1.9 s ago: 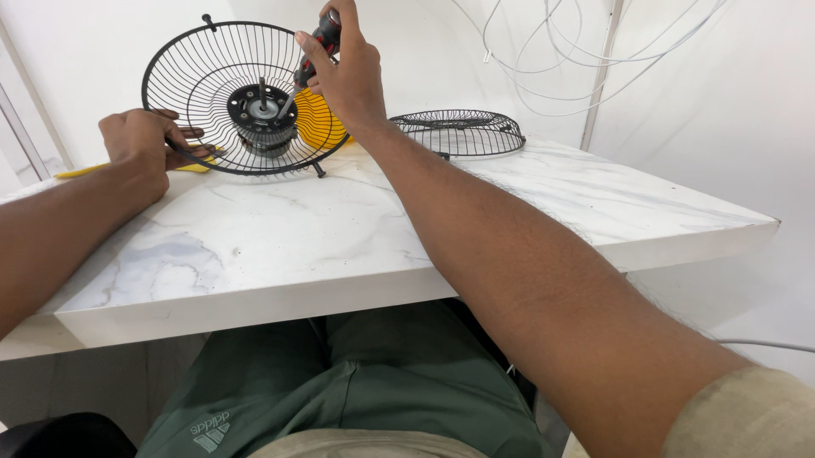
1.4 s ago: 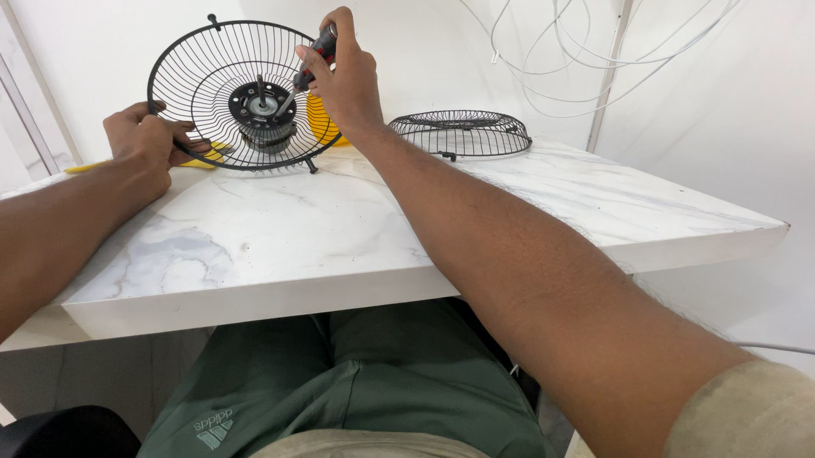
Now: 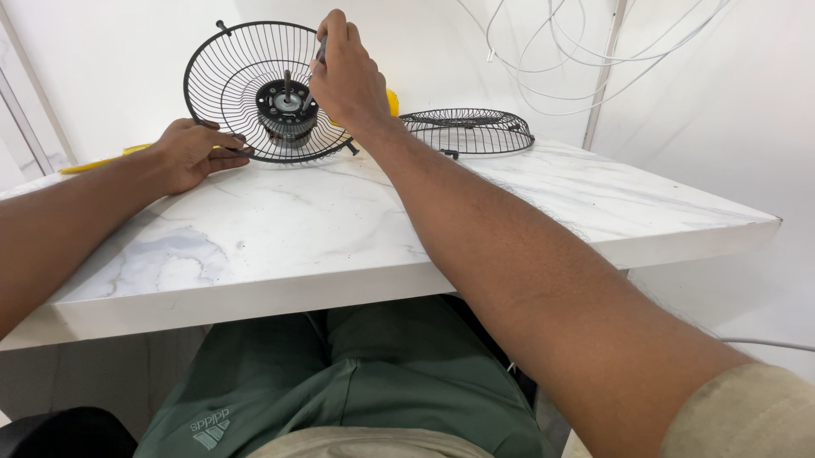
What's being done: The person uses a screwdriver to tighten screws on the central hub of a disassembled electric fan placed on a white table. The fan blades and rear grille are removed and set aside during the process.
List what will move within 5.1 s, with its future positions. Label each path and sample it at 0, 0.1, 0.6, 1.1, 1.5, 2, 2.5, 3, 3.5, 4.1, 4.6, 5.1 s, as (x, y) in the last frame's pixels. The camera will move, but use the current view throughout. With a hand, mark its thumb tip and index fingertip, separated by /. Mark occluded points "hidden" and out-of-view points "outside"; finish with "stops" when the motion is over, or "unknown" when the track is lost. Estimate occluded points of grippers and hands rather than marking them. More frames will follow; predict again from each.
black wire fan grille with motor: (279, 95) (276, 96) (276, 96) (275, 96) (277, 97) (274, 95) (274, 95) (272, 92) (255, 81) (270, 85) (262, 93) (264, 94)
black and red screwdriver: (318, 66) (322, 70) (320, 71) (322, 69) (324, 70) (322, 70) (322, 73) (325, 71) (289, 51) (312, 53) (306, 69) (306, 62)
left hand: (234, 141)/(225, 131) (232, 142)/(217, 130) (231, 140)/(215, 130) (230, 139)/(215, 128) (232, 140)/(215, 131) (232, 140)/(214, 132) (230, 141)/(211, 133) (229, 139)/(212, 131) (213, 130)/(198, 124) (226, 134)/(209, 124) (233, 146)/(231, 146) (231, 146)/(231, 145)
right hand: (311, 59)/(325, 35) (314, 63)/(333, 46) (302, 66)/(326, 49) (318, 64)/(336, 44) (323, 63)/(338, 41) (317, 68)/(328, 43) (310, 70)/(332, 55) (314, 64)/(336, 53) (301, 52)/(298, 26) (289, 57)/(318, 36) (302, 74)/(315, 49) (293, 60)/(309, 36)

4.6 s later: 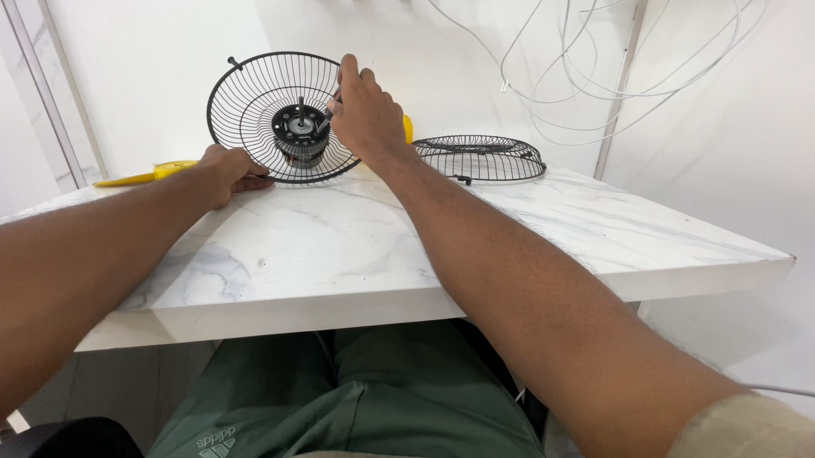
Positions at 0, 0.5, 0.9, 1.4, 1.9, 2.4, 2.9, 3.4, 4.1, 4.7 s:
black and red screwdriver: (335, 100) (335, 94) (336, 95) (316, 92) (316, 96) (308, 91) (301, 95) (318, 97) (310, 99) (307, 100)
right hand: (331, 105)/(343, 83) (324, 92)/(339, 71) (332, 101)/(342, 76) (307, 85)/(327, 68) (301, 102)/(318, 84) (296, 85)/(316, 74) (295, 100)/(302, 75) (307, 104)/(327, 87) (307, 104)/(314, 80) (285, 97)/(311, 77)

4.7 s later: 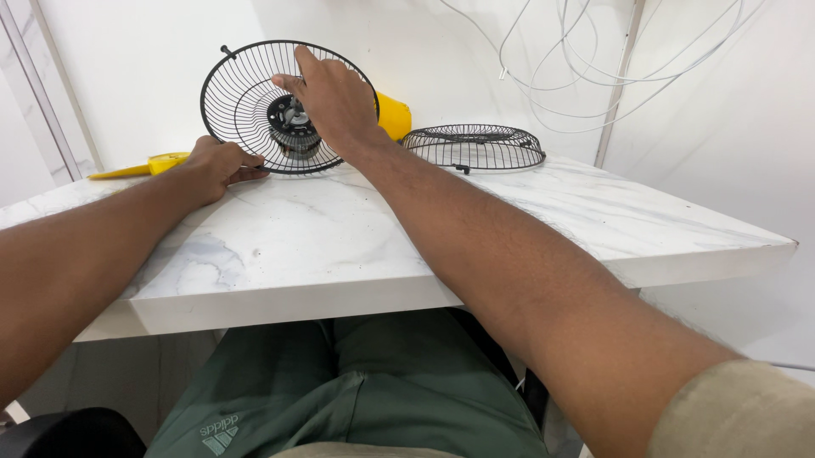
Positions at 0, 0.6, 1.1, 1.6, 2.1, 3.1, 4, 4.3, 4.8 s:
right hand: (276, 87)/(303, 65) (291, 90)/(303, 61) (267, 92)/(298, 50) (288, 83)/(316, 49) (300, 86)/(311, 63) (298, 95)/(306, 68) (312, 97)/(314, 64) (308, 98)/(316, 66) (282, 97)/(305, 79)

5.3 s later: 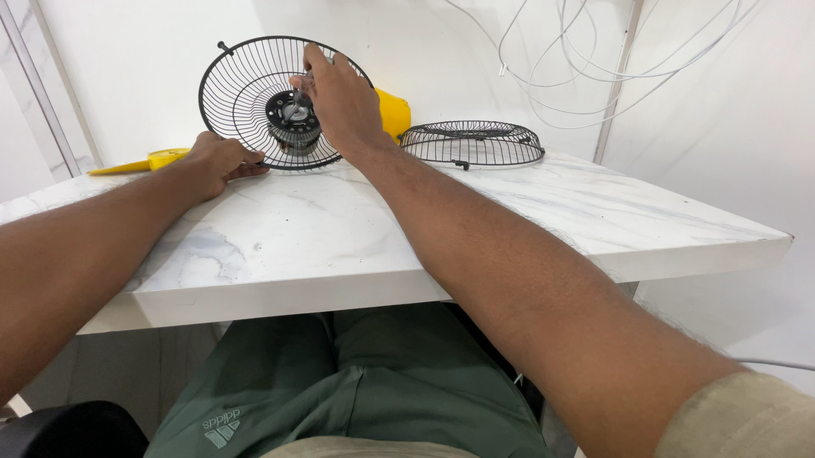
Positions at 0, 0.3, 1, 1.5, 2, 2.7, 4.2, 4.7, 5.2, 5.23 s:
black and red screwdriver: (304, 83) (309, 83) (307, 86) (310, 85) (330, 76) (341, 71) stops
right hand: (292, 77)/(309, 65) (301, 87)/(316, 57) (294, 90)/(314, 74) (305, 93)/(321, 67) (322, 65)/(345, 57) (334, 64)/(355, 53) (336, 74)/(354, 56) (344, 82)/(352, 53) (342, 77)/(355, 50) (339, 76)/(353, 50)

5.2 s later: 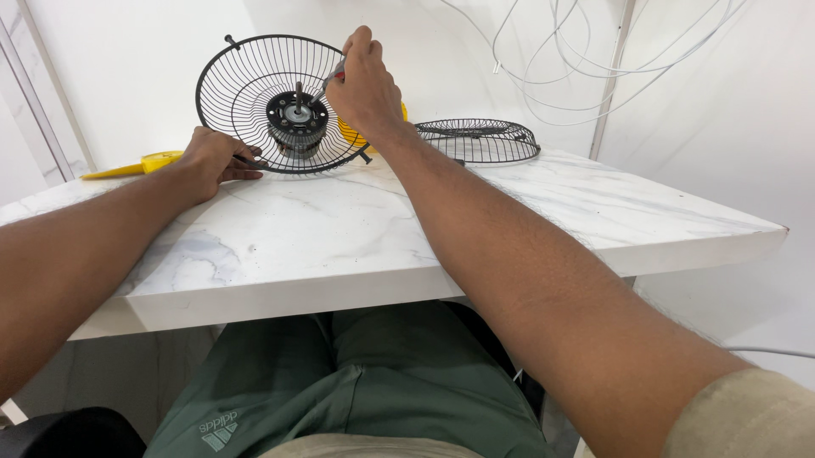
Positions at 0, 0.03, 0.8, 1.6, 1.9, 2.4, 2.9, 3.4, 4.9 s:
black and red screwdriver: (336, 74) (335, 74) (334, 75) (331, 78) (329, 78) (335, 78) (332, 78) (330, 75) (308, 80)
left hand: (247, 152)/(252, 153) (247, 152)/(252, 153) (248, 153)/(249, 154) (249, 151)/(247, 151) (248, 153)/(230, 144) (249, 152)/(228, 140) (249, 152)/(230, 143) (250, 151)/(232, 144) (251, 152)/(252, 154)
right hand: (338, 77)/(351, 51) (335, 76)/(348, 50) (326, 71)/(354, 65) (326, 78)/(351, 59) (334, 82)/(342, 54) (330, 77)/(357, 57) (325, 75)/(347, 59) (331, 80)/(347, 50) (300, 68)/(319, 64)

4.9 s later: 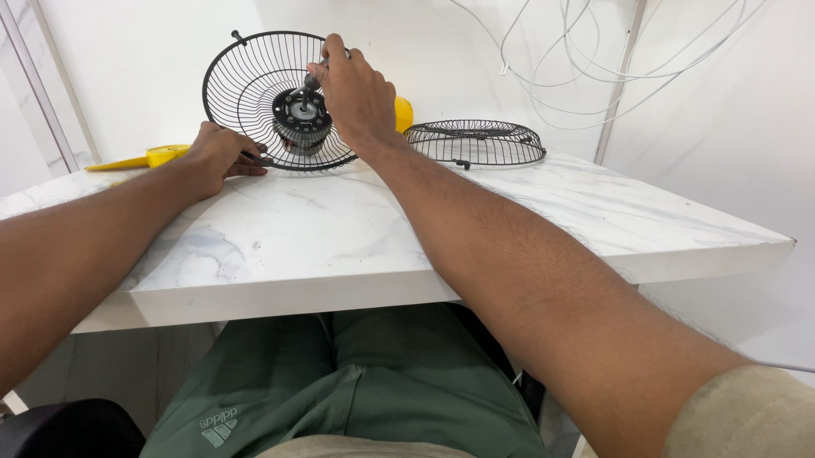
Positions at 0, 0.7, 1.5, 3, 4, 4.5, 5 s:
black and red screwdriver: (315, 76) (307, 74) (312, 73) (311, 75) (425, 58) (432, 73) (421, 49)
right hand: (308, 65)/(327, 60) (311, 66)/(320, 49) (306, 70)/(328, 46) (298, 76)/(328, 70) (415, 51)/(431, 55) (421, 67)/(437, 74) (425, 27)/(439, 38)

